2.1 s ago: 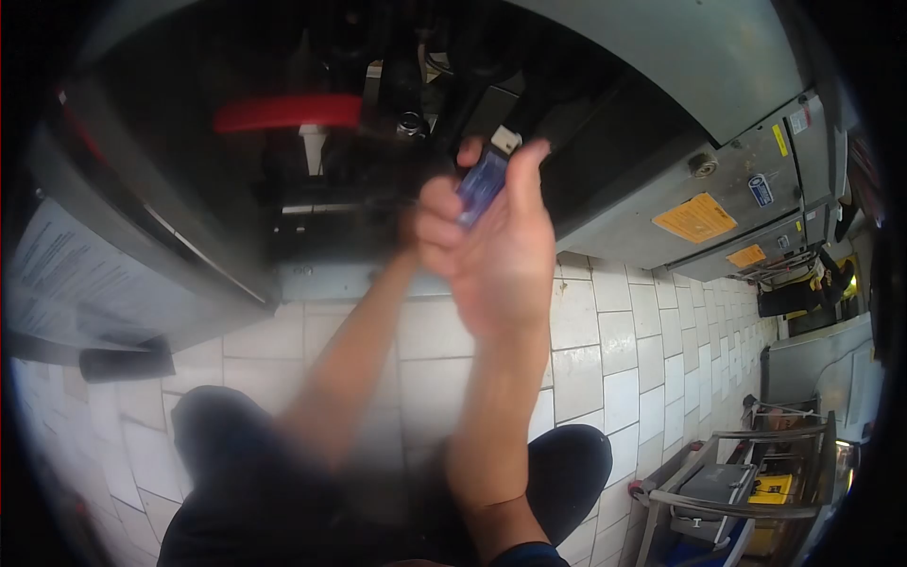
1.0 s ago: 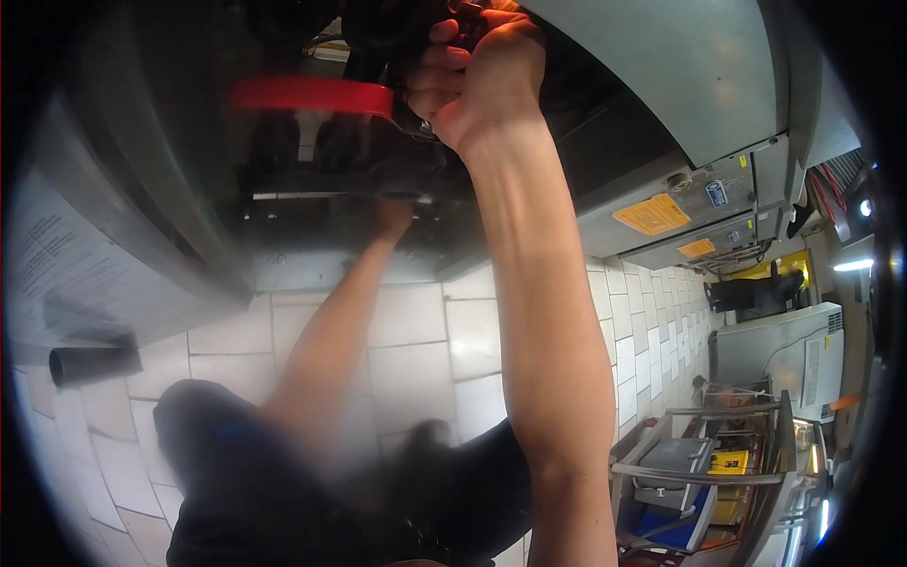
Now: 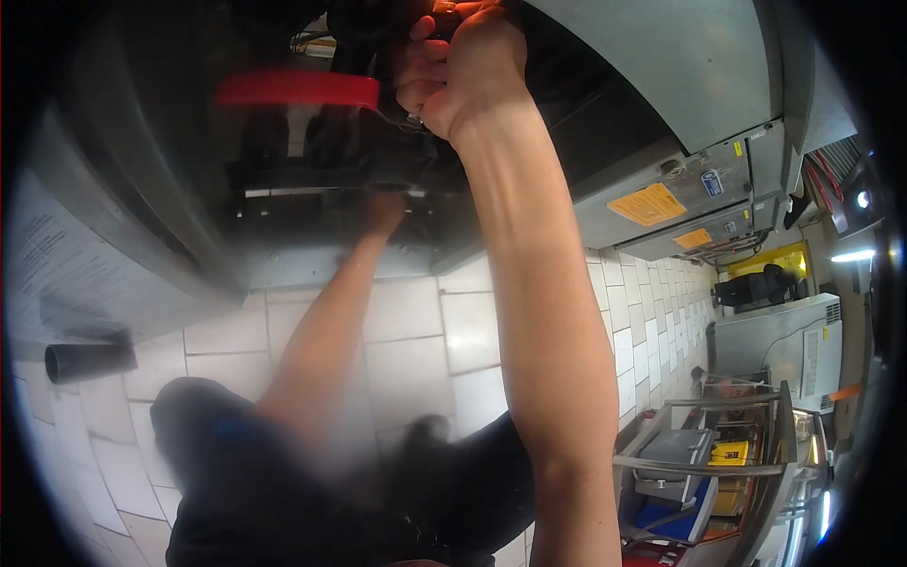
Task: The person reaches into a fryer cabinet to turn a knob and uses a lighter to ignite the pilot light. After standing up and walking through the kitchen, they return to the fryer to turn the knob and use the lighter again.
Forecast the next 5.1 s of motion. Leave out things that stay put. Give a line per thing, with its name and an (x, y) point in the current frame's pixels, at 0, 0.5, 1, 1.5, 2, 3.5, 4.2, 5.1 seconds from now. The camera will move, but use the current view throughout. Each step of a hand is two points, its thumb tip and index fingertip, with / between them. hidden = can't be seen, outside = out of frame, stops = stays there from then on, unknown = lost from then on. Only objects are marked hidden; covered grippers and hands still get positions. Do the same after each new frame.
blue lighter: (446, 20) (448, 22) (544, 311) hidden hidden (466, 359) stops
left hand: (399, 182)/(396, 167) (401, 182)/(397, 165) (397, 188)/(396, 176) (387, 194)/(385, 191) (375, 184)/(375, 175) (396, 186)/(399, 183) stops
right hand: (491, 11)/(438, 24) (496, 10)/(445, 29) (554, 289)/(535, 337) (452, 364)/(483, 384) (455, 367)/(477, 383) (452, 360)/(479, 377) (453, 361)/(478, 375) (466, 361)/(454, 361)

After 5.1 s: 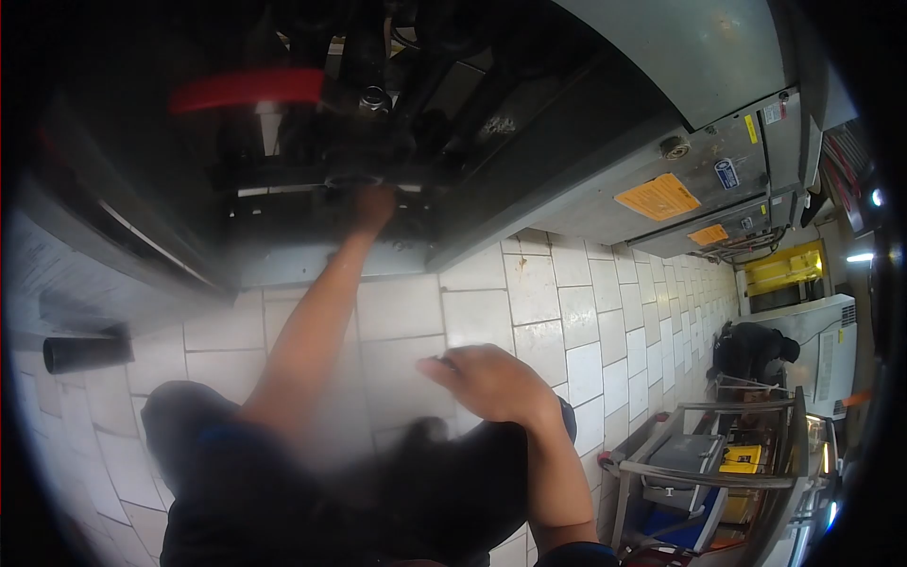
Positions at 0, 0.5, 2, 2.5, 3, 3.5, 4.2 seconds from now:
blue lighter: (446, 364) (446, 360) (555, 398) (450, 360) hidden hidden (447, 358)
left hand: (391, 179)/(392, 179) (390, 178)/(391, 177) (381, 175)/(376, 161) (384, 176)/(380, 161) (380, 173)/(377, 161) (389, 183)/(387, 179) (392, 182)/(393, 182)
right hand: (447, 366)/(436, 366) (441, 362)/(451, 375) (432, 366)/(463, 383) (431, 365)/(461, 384) (433, 366)/(460, 383) (432, 363)/(467, 383) (454, 368)/(428, 358)

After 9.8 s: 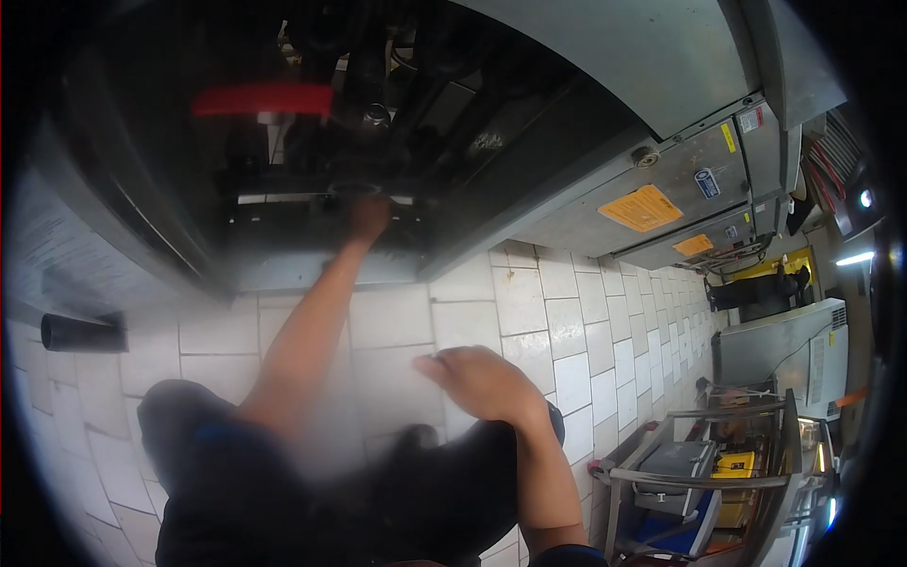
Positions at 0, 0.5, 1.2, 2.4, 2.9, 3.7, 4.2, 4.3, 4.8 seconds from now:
blue lighter: (441, 361) (448, 112) (397, 31) hidden hidden (470, 340) (471, 345) hidden hidden
left hand: (385, 193)/(387, 191) (385, 204)/(384, 203) (387, 200)/(388, 191) (380, 190)/(381, 177) (385, 193)/(387, 192) (370, 191)/(370, 181) (367, 194)/(369, 186) (373, 202)/(375, 194) (385, 193)/(387, 192)
right hand: (444, 366)/(427, 361) (465, 81)/(456, 143) (446, 6)/(388, 33) (465, 317)/(464, 349) (458, 326)/(456, 357) (464, 324)/(468, 371) (464, 328)/(471, 373) (461, 323)/(471, 367) (452, 331)/(456, 362)

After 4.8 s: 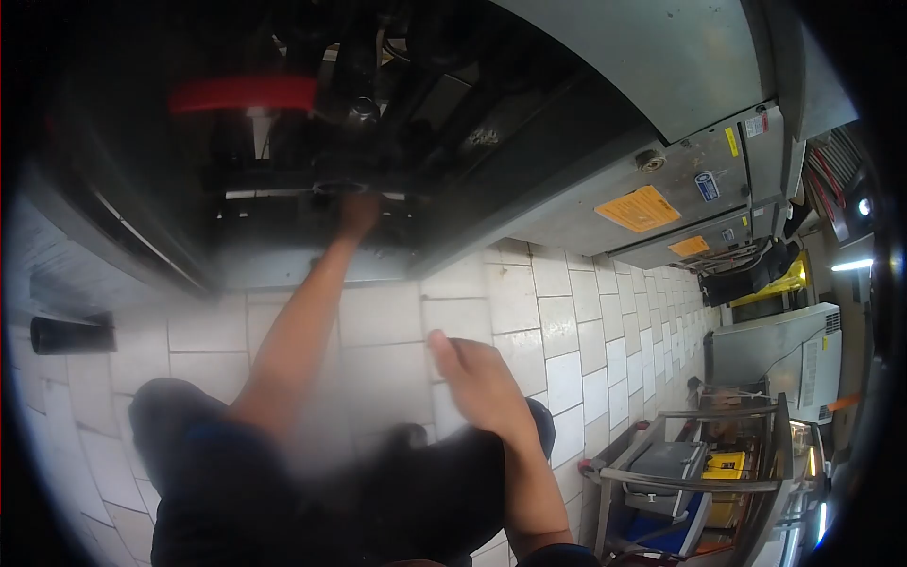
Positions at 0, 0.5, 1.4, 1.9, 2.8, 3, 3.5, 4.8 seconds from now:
right hand: (442, 338)/(446, 368) (444, 341)/(442, 362) (450, 353)/(437, 348) (440, 340)/(452, 372) (410, 381)/(447, 402) stops

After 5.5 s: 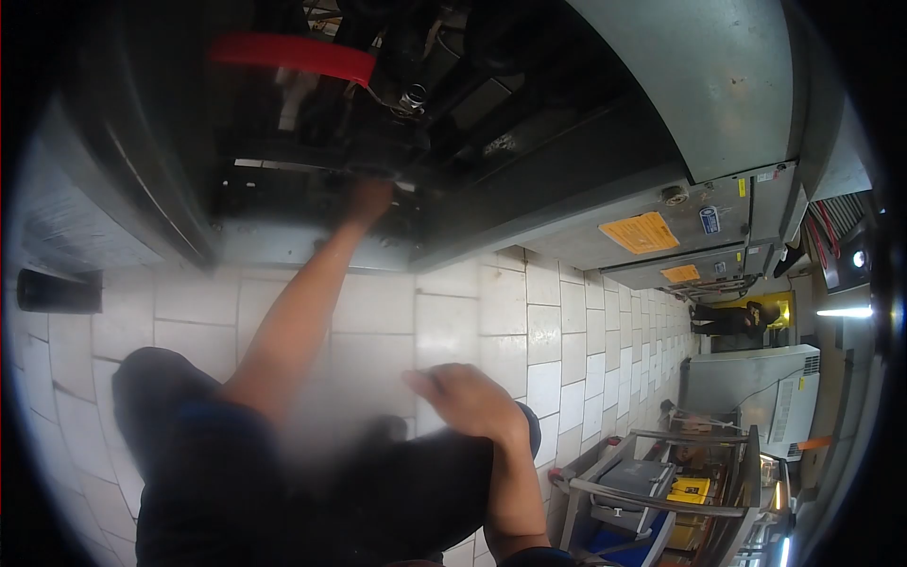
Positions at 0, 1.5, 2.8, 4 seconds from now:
left hand: (383, 188)/(388, 177) (387, 180)/(391, 165) (375, 172)/(375, 162) (378, 172)/(378, 163)
right hand: (417, 376)/(439, 394) (417, 375)/(438, 392) (422, 383)/(430, 373) (426, 384)/(434, 376)

